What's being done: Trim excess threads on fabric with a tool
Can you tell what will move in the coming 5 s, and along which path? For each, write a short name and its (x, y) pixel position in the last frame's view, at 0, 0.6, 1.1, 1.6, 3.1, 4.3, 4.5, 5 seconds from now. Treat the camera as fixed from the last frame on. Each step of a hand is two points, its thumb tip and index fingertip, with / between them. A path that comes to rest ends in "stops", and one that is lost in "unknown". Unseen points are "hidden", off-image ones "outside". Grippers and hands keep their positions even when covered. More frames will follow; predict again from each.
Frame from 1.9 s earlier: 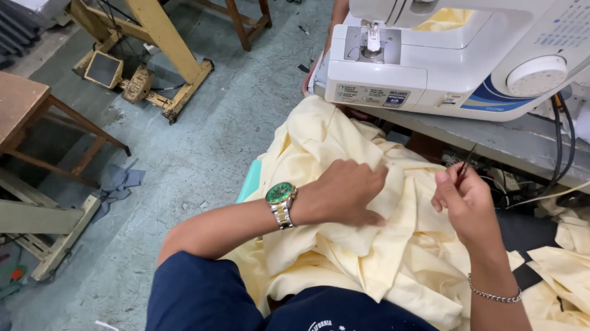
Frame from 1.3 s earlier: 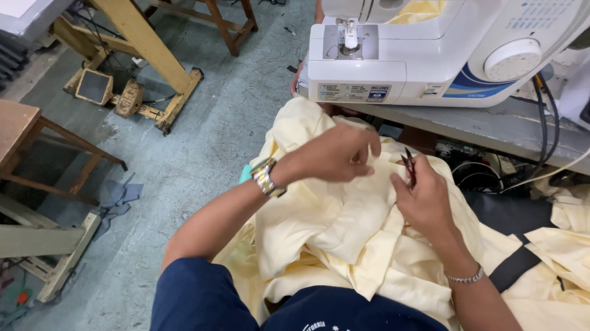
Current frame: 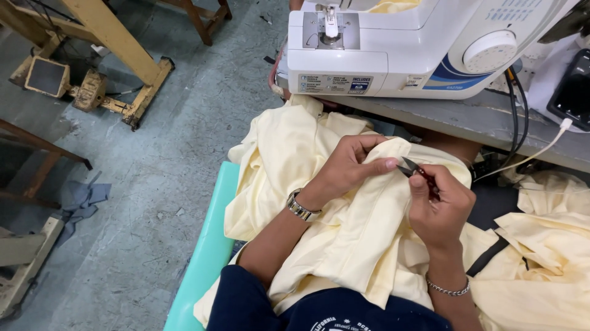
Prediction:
red and black thread snips: (419, 175) (422, 174) (418, 172) (410, 170) (416, 178) (442, 174) (481, 136) (417, 87)
left hand: (398, 163)/(400, 151) (399, 161)/(402, 149) (395, 162)/(400, 152) (395, 168)/(397, 155) (388, 159)/(357, 171) (391, 159)/(395, 143) (396, 124)/(384, 99) (329, 115)/(341, 96)
right hand: (415, 171)/(414, 177) (418, 167)/(417, 176) (412, 164)/(412, 173) (411, 164)/(411, 175) (411, 174)/(415, 182) (413, 180)/(413, 170) (422, 142)/(428, 145) (444, 87)/(381, 95)

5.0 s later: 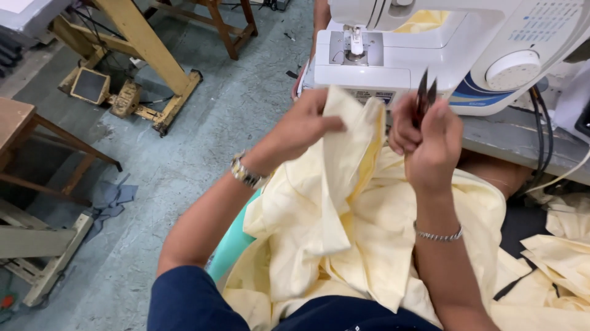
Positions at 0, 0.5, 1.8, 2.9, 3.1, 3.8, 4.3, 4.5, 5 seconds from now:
red and black thread snips: (424, 101) (373, 166) (386, 162) (496, 154) (514, 153) (381, 167) (391, 171) (387, 171) (385, 170)
left hand: (343, 126)/(355, 109) (347, 160)/(350, 146) (340, 157)/(349, 153) (317, 133)/(314, 149) (319, 135)/(319, 143) (326, 137)/(330, 148) (323, 134)/(330, 143) (326, 136)/(332, 145) (332, 141)/(339, 150)
right hand: (448, 102)/(391, 109) (362, 173)/(367, 164) (369, 162)/(380, 161) unknown

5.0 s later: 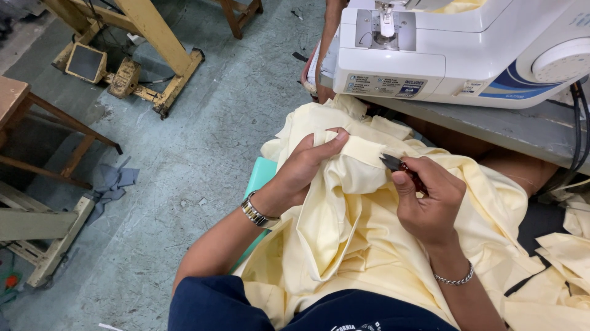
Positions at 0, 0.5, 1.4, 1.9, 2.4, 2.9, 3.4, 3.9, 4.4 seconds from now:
red and black thread snips: (405, 169) (409, 168) (412, 170) (421, 171) (440, 177) (430, 160) (402, 179) (394, 180) (397, 180)
left hand: (344, 133)/(351, 144) (344, 134)/(349, 144) (337, 132)/(348, 142) (333, 129)/(344, 139) (303, 134)/(299, 111) (366, 177)/(360, 175) (362, 168)/(363, 169) (367, 177)/(370, 176) (366, 167)/(372, 165)
right hand: (396, 168)/(398, 165) (399, 167)/(401, 164) (403, 170)/(403, 167) (407, 165)/(414, 154) (426, 165)/(418, 183) (425, 159)/(416, 158) (393, 182)/(399, 177) (387, 179)/(391, 177) (390, 179)/(392, 179)

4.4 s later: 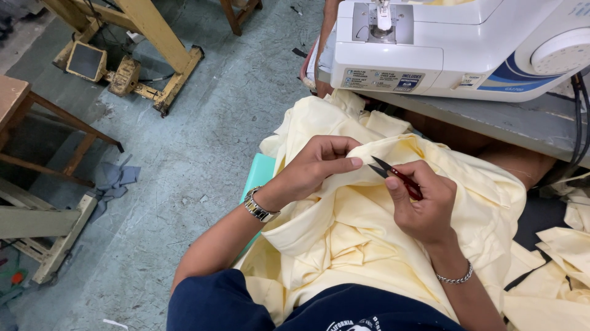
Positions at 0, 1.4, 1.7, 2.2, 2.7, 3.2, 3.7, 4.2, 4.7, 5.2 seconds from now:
red and black thread snips: (397, 176) (417, 162) (419, 171) (428, 169) (401, 167) (395, 168) (396, 168) (398, 170) (397, 168) (394, 167)
left hand: (366, 163)/(372, 161) (340, 139)/(341, 141) (347, 158)/(369, 135) (371, 179)/(378, 174) (361, 153)/(370, 158) (369, 164)/(378, 159) (368, 163)/(379, 155) (363, 144)/(372, 146) stops
right hand: (390, 175)/(393, 175) (408, 155)/(401, 159) (410, 164)/(402, 171) (418, 161)/(416, 155) (385, 171)/(396, 160) (384, 169)/(388, 164) (385, 169)/(390, 164) (387, 170)/(389, 168) (387, 167)/(389, 166) (381, 167)/(386, 162)

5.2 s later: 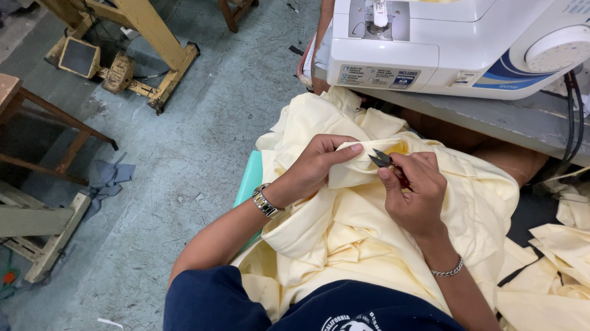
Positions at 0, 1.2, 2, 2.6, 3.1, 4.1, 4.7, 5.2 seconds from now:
red and black thread snips: (393, 166) (396, 169) (483, 180) (487, 156) (489, 136) (394, 172) (404, 171) (398, 169)
left hand: (361, 146)/(371, 149) (361, 147)/(372, 149) (322, 138)/(332, 138) (363, 178)/(350, 185) (356, 153)/(359, 153) (365, 174)/(369, 147) (360, 164)/(364, 136) (361, 169)/(368, 141)
right hand: (380, 167)/(384, 162) (385, 167)/(388, 165) (458, 189)/(456, 187) (460, 185)/(451, 180) (494, 146)/(467, 146) (381, 171)/(388, 171) (398, 167)/(394, 174) (394, 166)/(387, 174)

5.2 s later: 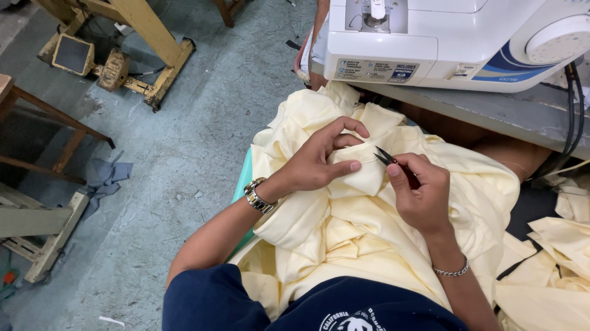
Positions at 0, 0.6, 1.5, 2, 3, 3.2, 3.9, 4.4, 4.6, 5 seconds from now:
red and black thread snips: (396, 165) (395, 170) (429, 157) (439, 182) (396, 176) (394, 178) (402, 176) (402, 176) (401, 177) (397, 179)
left hand: (359, 165)/(366, 136) (361, 169)/(368, 139) (364, 190)/(378, 170) (330, 184)/(348, 163) (367, 171)/(376, 168) (368, 175)/(377, 169) (362, 166)/(376, 161) (361, 166)/(376, 160) (362, 168)/(377, 162) (366, 172)/(378, 169)
right hand: (392, 161)/(385, 170) (388, 166)/(388, 172) (431, 169)/(417, 166) (410, 169)/(429, 184) (382, 177)/(394, 180) (380, 178)/(390, 181) (390, 174)/(396, 183) (391, 174)/(396, 185) (391, 173)/(395, 184) (385, 173)/(391, 184)

